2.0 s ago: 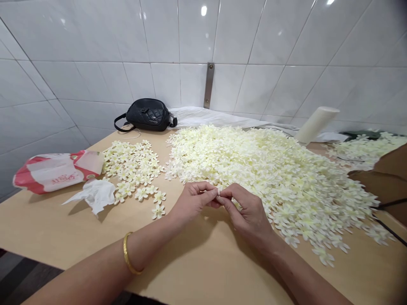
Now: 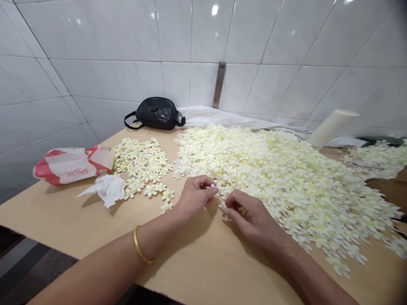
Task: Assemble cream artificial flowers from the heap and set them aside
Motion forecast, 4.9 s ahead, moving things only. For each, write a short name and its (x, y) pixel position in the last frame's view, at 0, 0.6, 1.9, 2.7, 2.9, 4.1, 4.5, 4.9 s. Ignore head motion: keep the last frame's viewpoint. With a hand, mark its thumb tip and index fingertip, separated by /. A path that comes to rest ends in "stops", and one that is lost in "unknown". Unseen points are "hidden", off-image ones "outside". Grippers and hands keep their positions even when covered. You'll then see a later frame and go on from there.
cream artificial flower: (218, 190) (228, 193) (227, 202) (226, 203) (226, 205) (230, 191) (240, 184) (261, 178)
left hand: (221, 190)/(218, 190) (226, 190)/(220, 191) (228, 200)/(229, 204) (227, 199)/(225, 204) (226, 198)/(224, 204) (233, 157)/(230, 162) (239, 144)/(239, 148) (217, 190)/(217, 199)
right hand: (229, 208)/(232, 213) (240, 199)/(233, 199) (232, 200)/(220, 201) (230, 200)/(227, 209) (231, 200)/(226, 209) (241, 194)/(235, 201) (251, 188)/(246, 194) (269, 178)/(262, 184)

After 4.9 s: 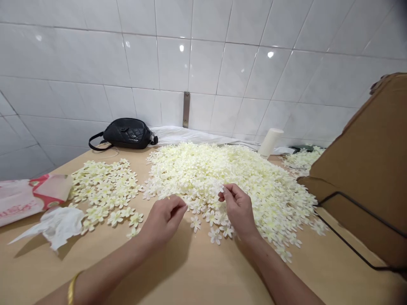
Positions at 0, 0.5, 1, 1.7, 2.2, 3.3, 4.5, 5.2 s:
cream artificial flower: (134, 233) (134, 233) (134, 233) (134, 233) (134, 233) (161, 256) (181, 204) (174, 205)
left hand: (184, 207)/(184, 216) (171, 225)/(169, 237) (169, 223)/(171, 234) (156, 223)/(158, 229) (124, 250)/(132, 244) (163, 295)/(165, 288) (189, 207)/(189, 208) (180, 207)/(178, 206)
right hand: (225, 189)/(222, 195) (226, 157)/(224, 154) (203, 219)/(196, 217) (230, 162)/(229, 165) (184, 201)/(184, 200) (183, 283)/(162, 261) (187, 201)/(186, 204) (184, 209)/(177, 215)

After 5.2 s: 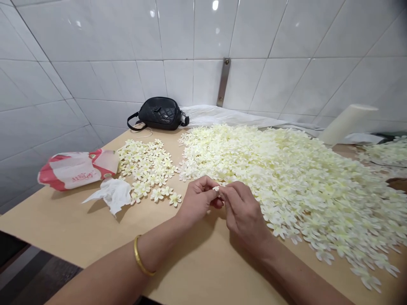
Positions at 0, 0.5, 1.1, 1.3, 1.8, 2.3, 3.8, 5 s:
cream artificial flower: (216, 190) (218, 186) (218, 191) (218, 192) (227, 188) (220, 183) (224, 193) (225, 186)
left hand: (223, 193)/(220, 192) (221, 187)/(221, 185) (215, 193)/(217, 177) (215, 197)/(217, 178) (226, 189)/(225, 189) (224, 185)/(227, 197) (224, 188)/(227, 193) (220, 183)/(226, 200)
right hand: (228, 196)/(219, 202) (229, 197)/(218, 191) (225, 197)/(215, 184) (225, 199)/(214, 184) (229, 192)/(229, 201) (229, 195)/(220, 182) (226, 199)/(215, 185) (227, 195)/(230, 210)

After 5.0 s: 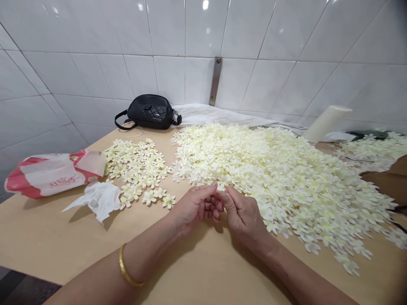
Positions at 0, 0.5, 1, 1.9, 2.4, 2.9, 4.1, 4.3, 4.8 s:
cream artificial flower: (220, 186) (221, 189) (219, 190) (220, 189) (219, 194) (219, 193) (215, 190) (212, 192) (219, 197)
left hand: (215, 184)/(221, 201) (211, 180)/(217, 194) (215, 185)/(222, 188) (217, 189)/(215, 193) (221, 188)/(216, 196) (219, 185)/(213, 199) (218, 190)/(212, 199) (215, 186)/(212, 196) (220, 195)/(218, 199)
right hand: (222, 196)/(226, 210) (226, 193)/(222, 201) (224, 189)/(211, 191) (225, 186)/(225, 198) (222, 189)/(221, 204) (225, 188)/(224, 203) (223, 193)/(216, 191) (221, 196)/(213, 196) (225, 196)/(219, 204)

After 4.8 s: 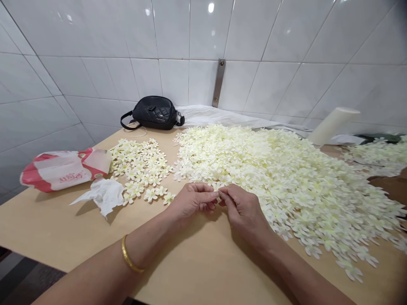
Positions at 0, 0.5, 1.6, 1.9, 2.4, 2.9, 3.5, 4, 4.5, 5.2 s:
cream artificial flower: (218, 197) (216, 190) (212, 188) (213, 190) (215, 191) (214, 186) (215, 188) stops
left hand: (219, 194)/(217, 198) (215, 193)/(212, 194) (213, 184)/(207, 189) (214, 185)/(208, 191) (217, 189)/(213, 194) (215, 185)/(210, 190) (216, 186)/(211, 192) (217, 186)/(212, 194) (213, 184)/(213, 192) (219, 194)/(215, 195)
right hand: (224, 195)/(218, 203) (223, 192)/(219, 200) (280, 143)/(278, 150) (268, 154)/(263, 159) (222, 189)/(218, 194) (251, 169)/(247, 174) (248, 160)/(242, 161) (238, 178)/(234, 184) (221, 192)/(216, 195) (223, 193)/(220, 199)

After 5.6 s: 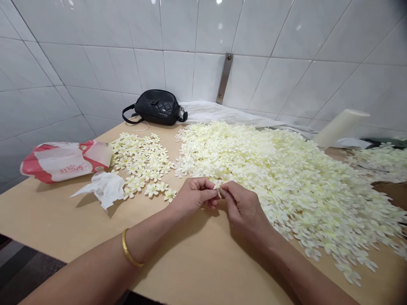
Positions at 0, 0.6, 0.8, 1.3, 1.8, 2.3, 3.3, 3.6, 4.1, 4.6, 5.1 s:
cream artificial flower: (218, 191) (218, 190) (216, 186) (225, 189) (222, 195) (219, 190) (217, 192) (222, 190) (217, 185) (219, 186) (227, 202)
left hand: (223, 193)/(219, 195) (223, 195)/(217, 195) (222, 193)/(214, 194) (225, 196)/(225, 200) (221, 190)/(219, 195) (219, 194)/(216, 193) (218, 194)/(213, 193) (217, 195)/(213, 194) (215, 188)/(209, 188) (217, 191)/(212, 190) (229, 208)/(224, 204)
right hand: (225, 193)/(221, 201) (225, 192)/(222, 201) (220, 193)/(216, 197) (227, 184)/(232, 199) (225, 189)/(225, 201) (228, 192)/(223, 195) (223, 195)/(215, 196) (233, 190)/(228, 193) (294, 159)/(280, 156) (268, 166)/(262, 164) (236, 207)/(226, 211)

